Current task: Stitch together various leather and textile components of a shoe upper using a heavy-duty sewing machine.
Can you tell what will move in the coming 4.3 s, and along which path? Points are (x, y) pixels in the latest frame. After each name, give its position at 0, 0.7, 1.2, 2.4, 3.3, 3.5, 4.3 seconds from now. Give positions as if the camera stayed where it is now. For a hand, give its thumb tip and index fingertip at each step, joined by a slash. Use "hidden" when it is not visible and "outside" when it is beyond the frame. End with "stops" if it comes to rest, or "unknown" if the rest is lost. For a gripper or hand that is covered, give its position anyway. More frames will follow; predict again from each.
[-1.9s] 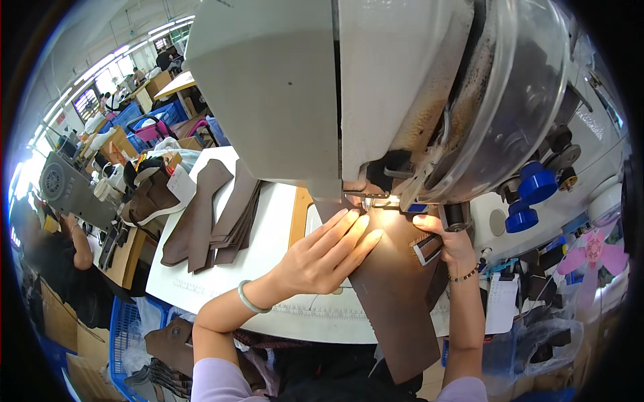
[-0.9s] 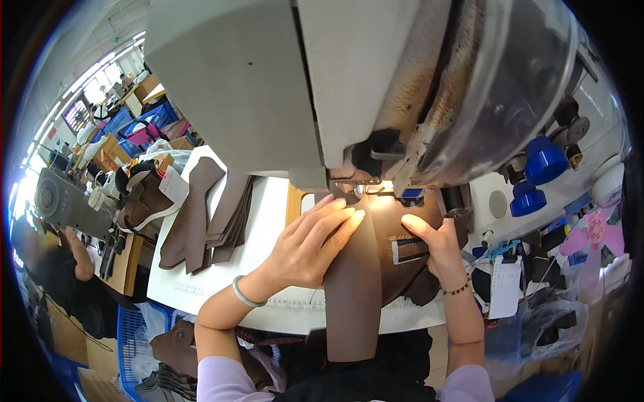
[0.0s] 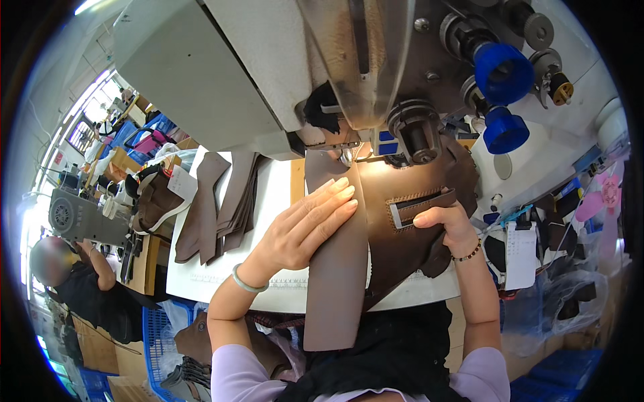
left hand: (336, 225)/(351, 195) (350, 229)/(365, 217) (354, 218)/(361, 216) (350, 214)/(358, 208) (342, 202)/(352, 186) (339, 223)/(352, 186) (332, 227)/(352, 199)
right hand: (419, 220)/(405, 198) (418, 222)/(405, 204) (421, 223)/(405, 200) (414, 226)/(398, 199) (411, 199)/(399, 184) (410, 202)/(397, 184) (410, 219)/(393, 188)

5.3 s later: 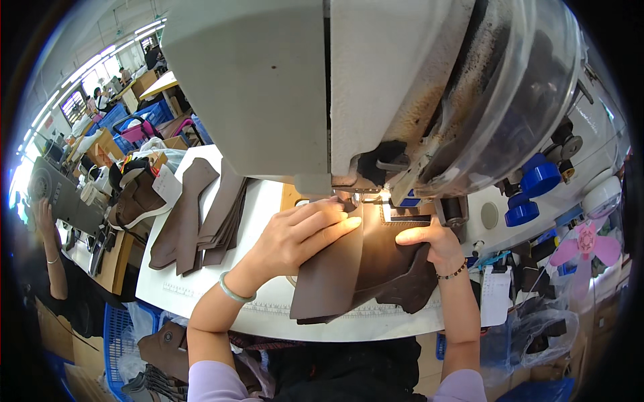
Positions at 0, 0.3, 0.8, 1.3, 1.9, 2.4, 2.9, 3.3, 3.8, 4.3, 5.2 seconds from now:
brown leather shoe upper with strip: (370, 247) (375, 243) (374, 242) (378, 249) (379, 249) (377, 258) stops
left hand: (326, 247)/(349, 219) (334, 246)/(350, 226) (332, 255)/(352, 231) (329, 257)/(351, 237) (329, 251)/(352, 227) (331, 257)/(345, 237) (330, 259)/(349, 244) (332, 262)/(350, 246) (332, 263)/(346, 250) (332, 253)/(347, 239) (332, 245)/(346, 221)
right hand: (398, 238)/(391, 218) (398, 237)/(394, 205) (400, 253)/(393, 228) (403, 255)/(397, 223) (409, 251)/(401, 218) (378, 294)/(369, 267) (378, 292)/(378, 265) (377, 292)/(378, 266) (372, 293)/(375, 267) (374, 281)/(376, 257) (380, 274)/(375, 249)

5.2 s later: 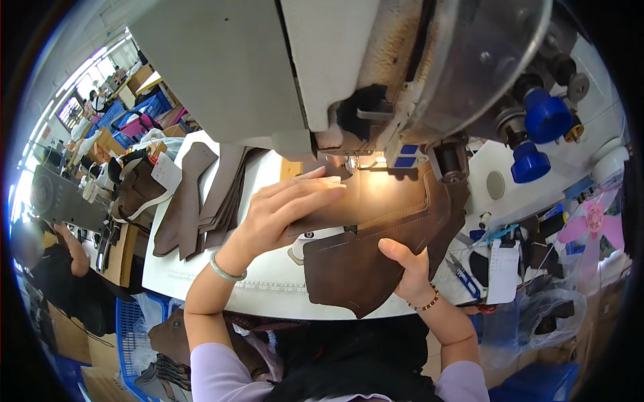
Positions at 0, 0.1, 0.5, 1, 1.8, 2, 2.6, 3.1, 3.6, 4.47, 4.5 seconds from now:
brown leather shoe upper with strip: (380, 226) (380, 223) (378, 224) (377, 224) (373, 221) (374, 223) (380, 226) (375, 228) (373, 226) (369, 233) (370, 234)
left hand: (329, 217)/(342, 190) (326, 220)/(344, 208) (327, 231)/(344, 225) (337, 229)/(349, 227) (343, 236)/(355, 226) (341, 237)/(353, 228) (335, 233)/(351, 223) (336, 234)/(352, 223) (335, 235)/(350, 224) stops
right hand: (382, 246)/(376, 221) (382, 243)/(377, 221) (382, 242)/(379, 219) (382, 241)/(379, 219) (388, 237)/(385, 214) (386, 239)/(384, 214) (398, 239)/(392, 223) (388, 245)/(372, 229) (385, 246)/(371, 231) (379, 249)/(369, 243) (379, 249)/(369, 244)

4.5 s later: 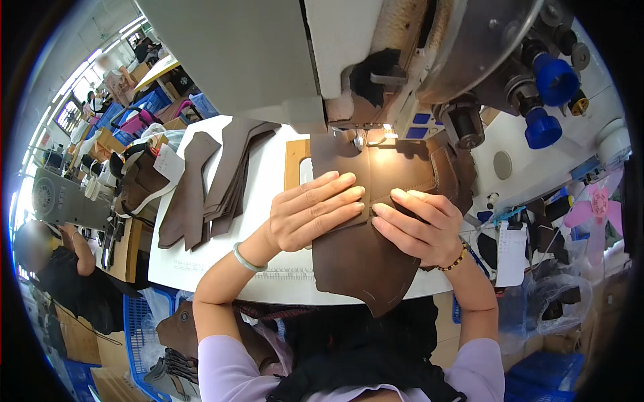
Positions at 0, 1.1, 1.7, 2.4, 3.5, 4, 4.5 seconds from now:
left hand: (345, 216)/(356, 200) (348, 215)/(357, 201) (343, 218)/(356, 206) (344, 209)/(355, 195) (344, 203)/(355, 185) (343, 197)/(354, 188) (343, 206)/(352, 192)
right hand: (390, 229)/(379, 223) (392, 224)/(382, 217) (391, 228)/(383, 224) (388, 217)/(382, 213) (391, 212)/(381, 199) stops

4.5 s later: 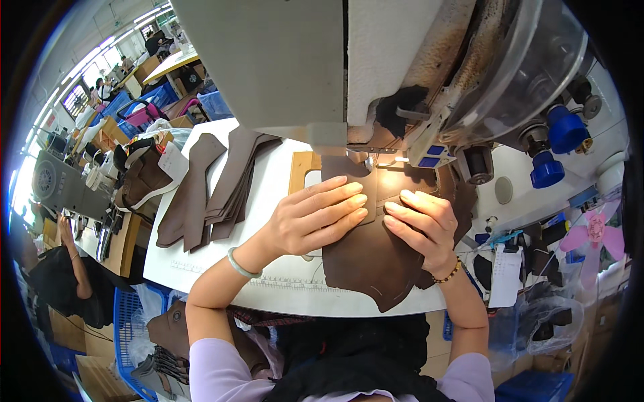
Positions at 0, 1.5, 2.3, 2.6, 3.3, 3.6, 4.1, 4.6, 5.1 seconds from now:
left hand: (348, 222)/(358, 210) (350, 215)/(357, 204) (349, 213)/(361, 195) (353, 211)/(361, 196) (353, 208)/(362, 193) (351, 210)/(360, 194) (347, 212)/(361, 193) (343, 208)/(363, 193) (349, 211)/(359, 197)
right hand: (394, 234)/(386, 220) (396, 226)/(385, 213) (453, 194)/(445, 183) (443, 159)/(437, 182) (443, 180)/(437, 203) (421, 236)/(401, 205) (400, 224)/(386, 200) (395, 229)/(387, 198) (452, 172)/(435, 170)

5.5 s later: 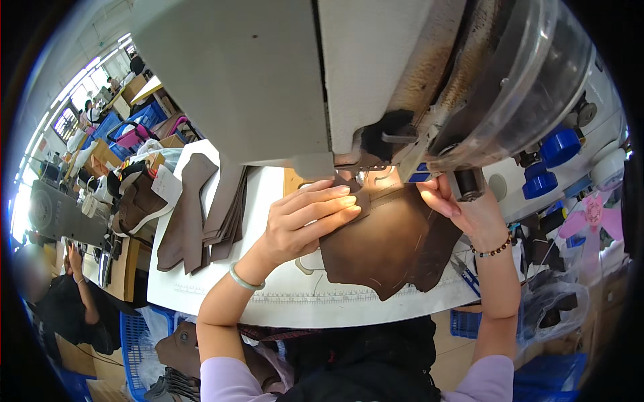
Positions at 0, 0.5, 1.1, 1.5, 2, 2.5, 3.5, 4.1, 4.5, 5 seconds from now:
left hand: (343, 222)/(352, 210) (346, 226)/(354, 208) (334, 228)/(353, 212) (333, 224)/(353, 209) (333, 221)/(348, 205) (331, 215)/(348, 201) (324, 222)/(351, 200) (325, 218)/(351, 199) (321, 218)/(351, 195) (326, 216)/(348, 195)
right hand: (429, 166)/(439, 190) (445, 214)/(448, 191) (396, 234)/(381, 216) (396, 228)/(379, 213) (397, 221)/(381, 207) (424, 171)/(427, 195) (396, 223)/(380, 204) (394, 224)/(380, 208) (392, 221)/(379, 205) (388, 247)/(378, 211)

